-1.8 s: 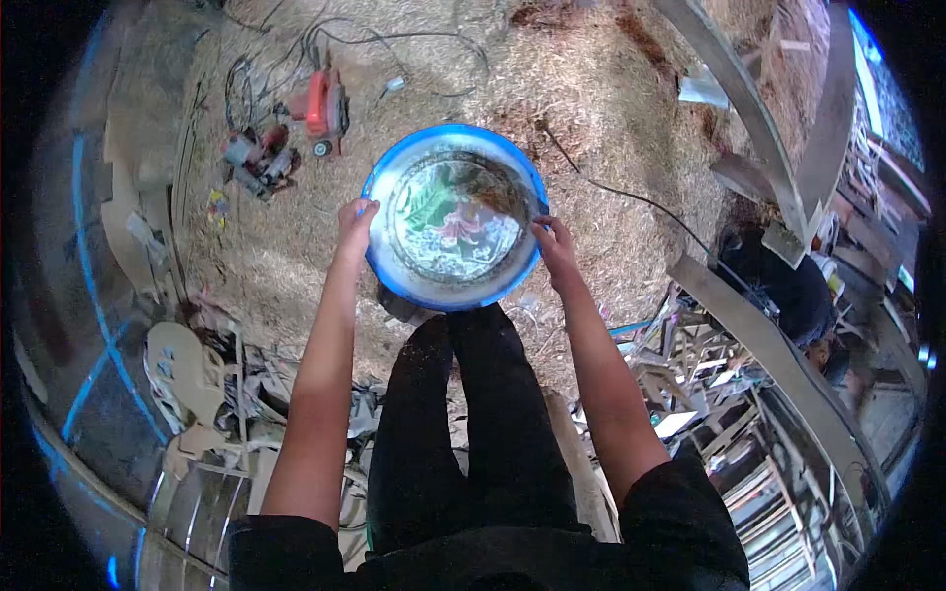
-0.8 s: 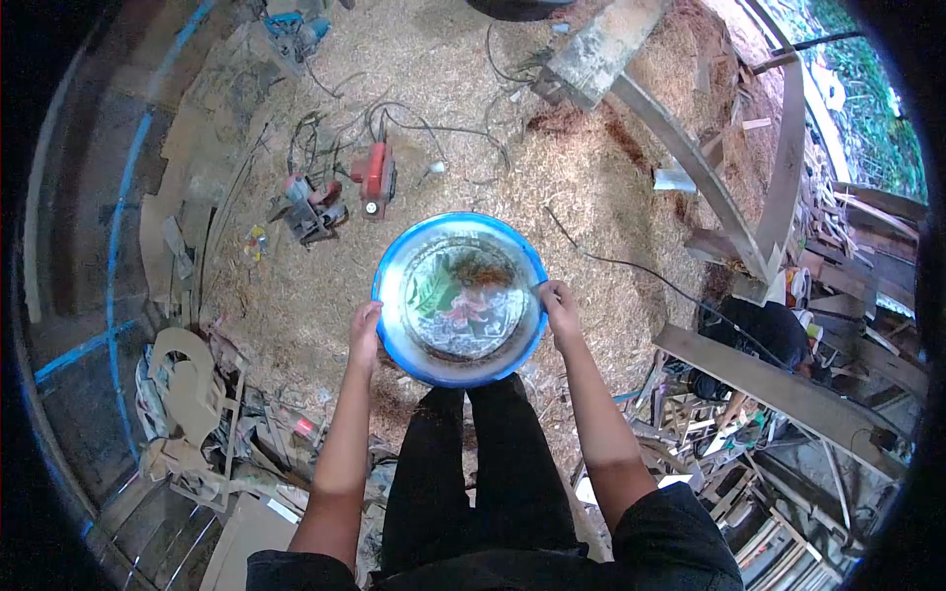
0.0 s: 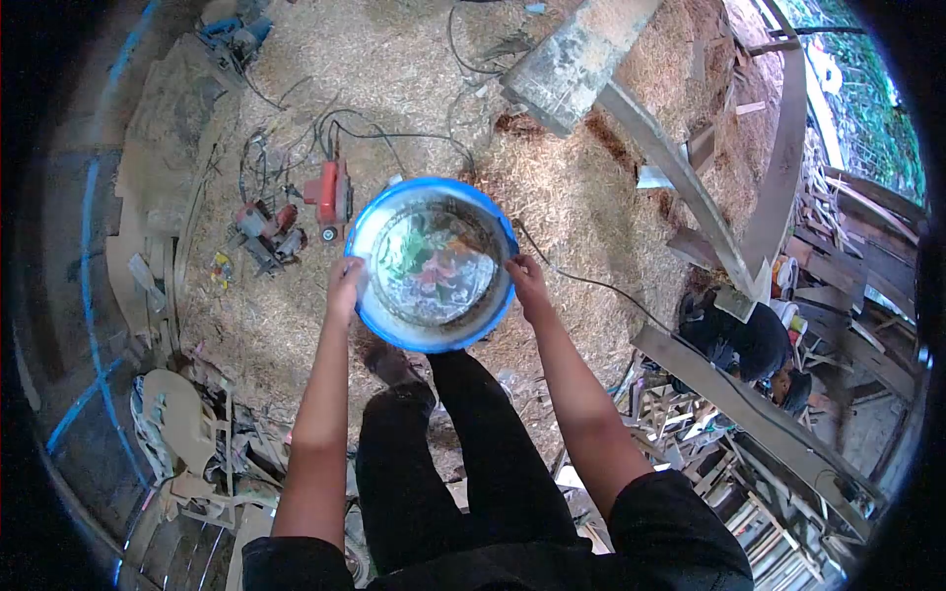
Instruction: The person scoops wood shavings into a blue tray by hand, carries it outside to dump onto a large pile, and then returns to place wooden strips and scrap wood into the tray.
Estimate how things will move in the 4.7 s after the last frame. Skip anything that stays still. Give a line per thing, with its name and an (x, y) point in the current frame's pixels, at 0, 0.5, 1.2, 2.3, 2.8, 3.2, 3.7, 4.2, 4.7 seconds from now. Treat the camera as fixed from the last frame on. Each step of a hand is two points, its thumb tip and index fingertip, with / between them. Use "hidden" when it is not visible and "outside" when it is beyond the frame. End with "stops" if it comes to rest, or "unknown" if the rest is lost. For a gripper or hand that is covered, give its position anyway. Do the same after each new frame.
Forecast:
round blue-rimmed floral tray: (432, 264) (429, 205) (435, 235) (440, 237) stops
long black power cable: (618, 291) (618, 291) (618, 291) (603, 211) (613, 255) stops
left hand: (359, 264)/(362, 262) (368, 191)/(365, 190) (373, 229)/(365, 220) (380, 242)/(375, 227) (384, 237)/(380, 222) (388, 232)/(372, 211) (439, 220)/(436, 202) (519, 191)/(517, 167) (521, 194)/(513, 179)
right hand: (504, 261)/(507, 259) (501, 213)/(501, 214) (493, 221)/(495, 221) (574, 159)/(579, 155) (533, 231)/(538, 219) (525, 233)/(545, 214) (519, 240)/(546, 211) (516, 228)/(546, 195) (519, 225)/(542, 195)

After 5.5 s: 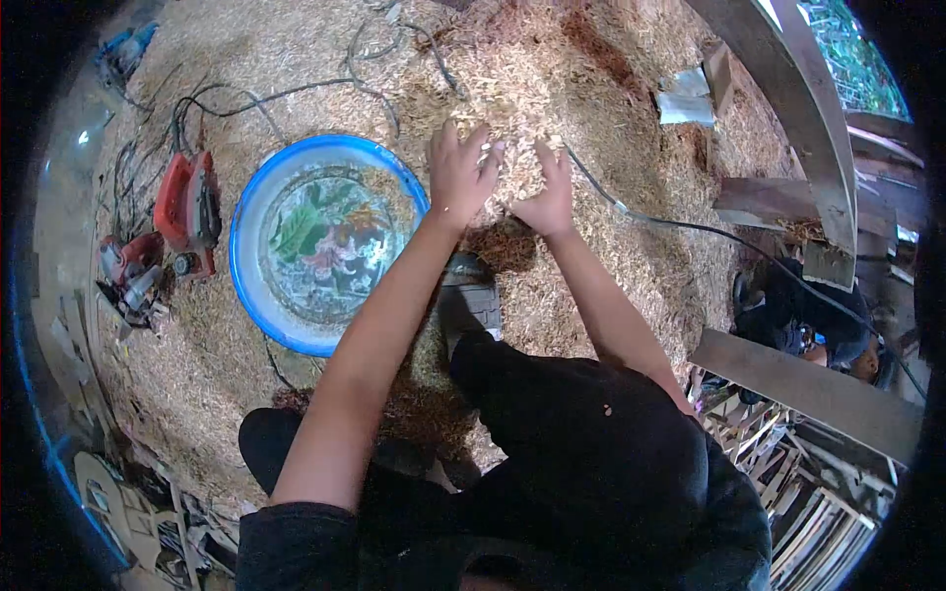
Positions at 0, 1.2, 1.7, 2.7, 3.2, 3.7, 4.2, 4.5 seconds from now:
handful of wood shavings: (506, 165) (307, 214) (310, 202) stops
left hand: (499, 148)/(484, 129) (296, 232)/(274, 220) (303, 237)/(280, 217) (342, 193)/(300, 168) (486, 179)/(475, 138) (474, 175)/(461, 136) (462, 146)/(444, 103) (469, 120)/(446, 81)
right hand: (512, 194)/(533, 141) (343, 243)/(301, 190) (326, 236)/(300, 192) (449, 196)/(455, 154) (547, 221)/(581, 186) (491, 229)/(549, 180) (471, 179)/(527, 125) (475, 140)/(539, 85)

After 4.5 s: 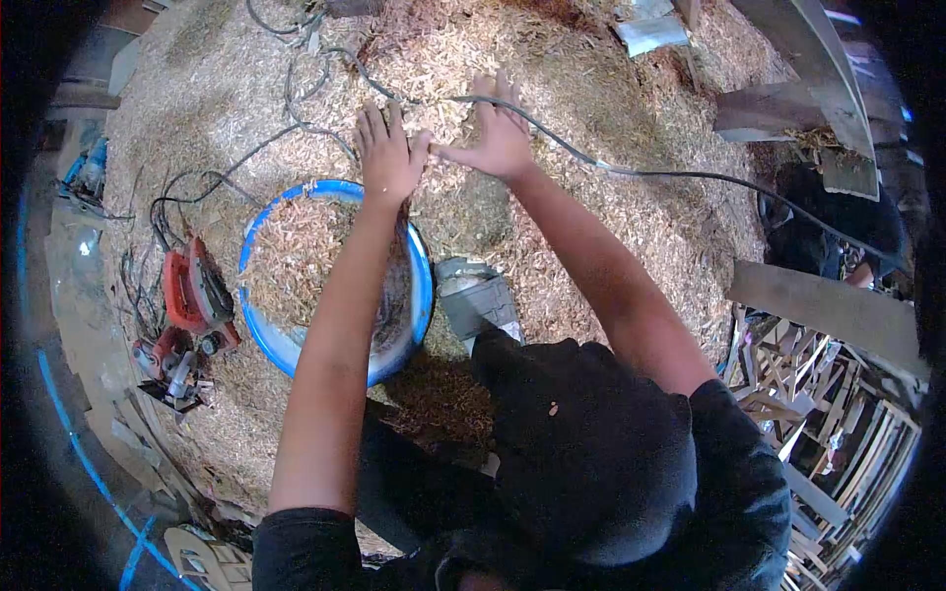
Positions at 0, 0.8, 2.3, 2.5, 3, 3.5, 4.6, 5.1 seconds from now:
handful of wood shavings: (446, 126) (457, 167) (478, 197) (474, 195) (477, 193) (414, 204) (335, 313) (330, 298)
left hand: (425, 132)/(389, 101) (447, 193)/(420, 162) (468, 189)/(434, 172) (463, 185)/(428, 166) (469, 184)/(443, 165) (403, 210)/(369, 194) (332, 327)/(285, 325) (320, 315)/(292, 295)
right hand: (436, 153)/(481, 73) (464, 211)/(483, 149) (470, 240)/(485, 161) (468, 233)/(485, 166) (474, 231)/(487, 168) (420, 252)/(422, 175) (371, 330)/(304, 300) (354, 305)/(293, 264)

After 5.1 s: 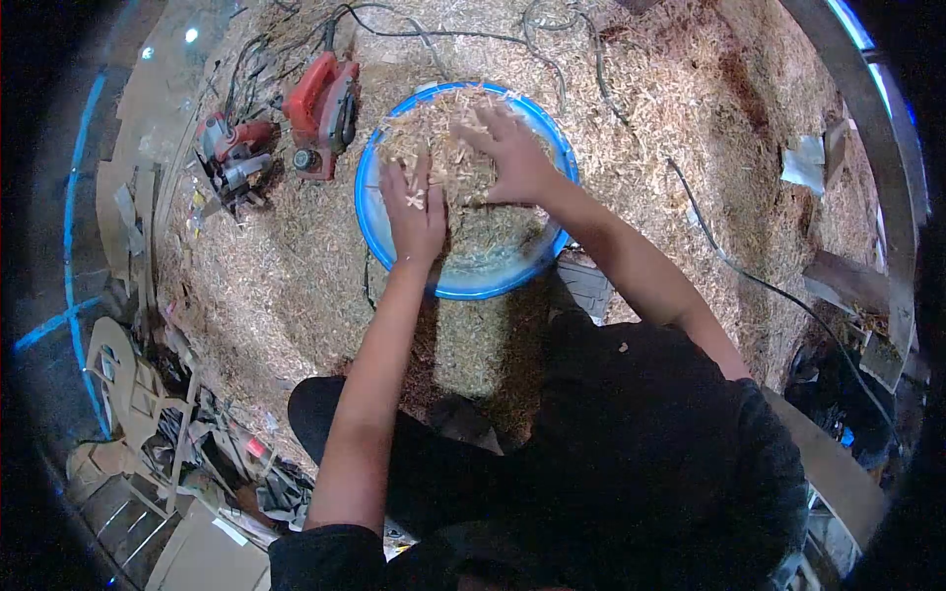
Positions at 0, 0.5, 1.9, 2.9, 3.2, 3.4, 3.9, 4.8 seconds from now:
long black power cable: (720, 256) (720, 256) (779, 237) (765, 256) stops
handful of wood shavings: hidden hidden hidden hidden (632, 61) (621, 75) (622, 128) (623, 190)
left hand: (437, 188)/(424, 154) (434, 172)/(424, 140) (585, 161)/(583, 121) (604, 120)/(603, 96) (617, 60)/(620, 42) (612, 70)/(618, 56) (618, 114)/(612, 102) (619, 158)/(630, 129)
right hand: (475, 200)/(452, 127) (478, 214)/(477, 137) (755, 138)/(759, 110) (655, 117)/(667, 95) (637, 76)/(646, 52) (625, 89)/(636, 66) (624, 136)/(638, 118) (644, 196)/(665, 173)

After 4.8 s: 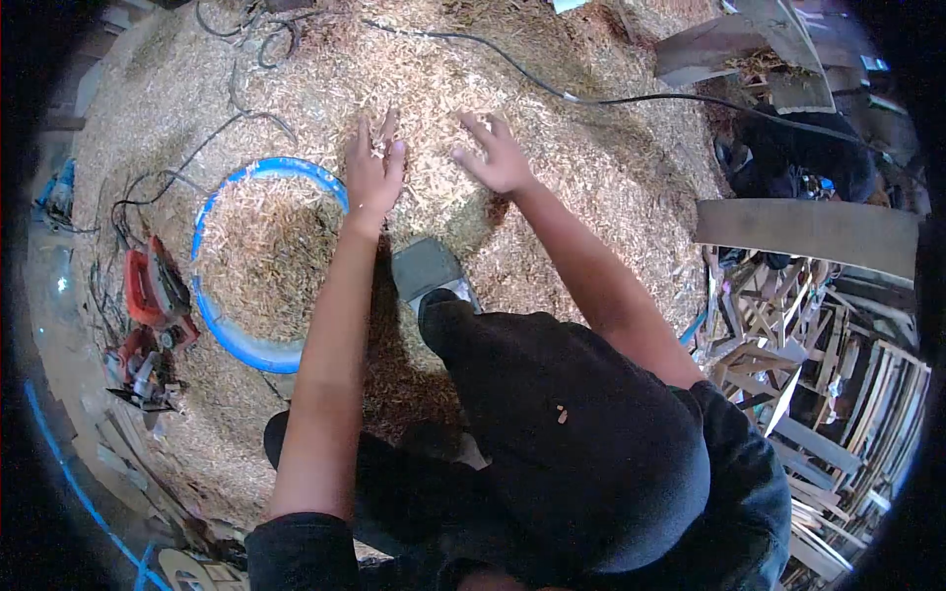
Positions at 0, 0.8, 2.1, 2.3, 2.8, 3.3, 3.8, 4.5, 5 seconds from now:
handful of wood shavings: (430, 165) (439, 156) (283, 211) (256, 265) (261, 295) (261, 295) hidden hidden hidden
left hand: (403, 143)/(394, 111) (418, 157)/(395, 135) (278, 226)/(255, 223) (256, 280)/(231, 283) (287, 321)/(272, 310) (337, 335)/(301, 317) (312, 327)/(282, 306) (270, 280)/(254, 260) (279, 314)/(248, 301)
right hand: (451, 155)/(462, 115) (432, 180)/(449, 123) (306, 243)/(282, 185) (279, 282)/(237, 238) (298, 300)/(254, 267) (362, 299)/(318, 260) (337, 302)/(295, 276) (286, 237)/(269, 216) (308, 236)/(286, 206)

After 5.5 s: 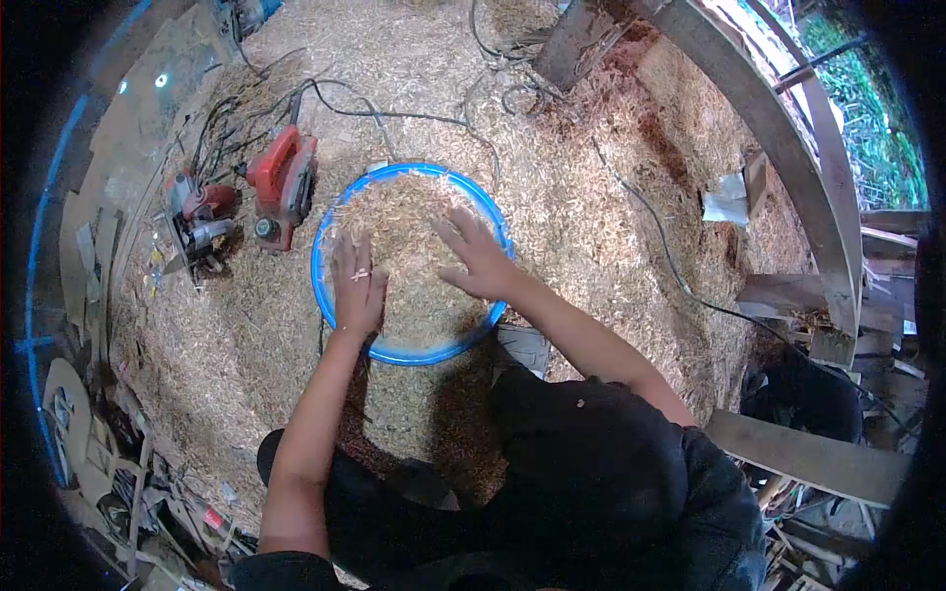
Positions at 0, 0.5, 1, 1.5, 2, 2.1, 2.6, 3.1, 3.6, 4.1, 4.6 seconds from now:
left hand: (381, 270)/(365, 234) (391, 272)/(375, 235) (421, 249)/(402, 210) (549, 295)/(550, 259) (532, 306)/(533, 270) (533, 298)/(533, 263) (555, 226)/(553, 198) (556, 204)/(545, 200) (549, 272)/(534, 256) (529, 297)/(531, 267) (555, 282)/(561, 245)
right hand: (436, 275)/(435, 221) (427, 275)/(426, 227) (492, 260)/(500, 220) (584, 310)/(603, 273) (585, 306)/(613, 289) (574, 305)/(605, 284) (598, 252)/(612, 228) (602, 220)/(605, 208) (582, 265)/(578, 250) (552, 249)/(557, 225) (558, 351)/(588, 274)

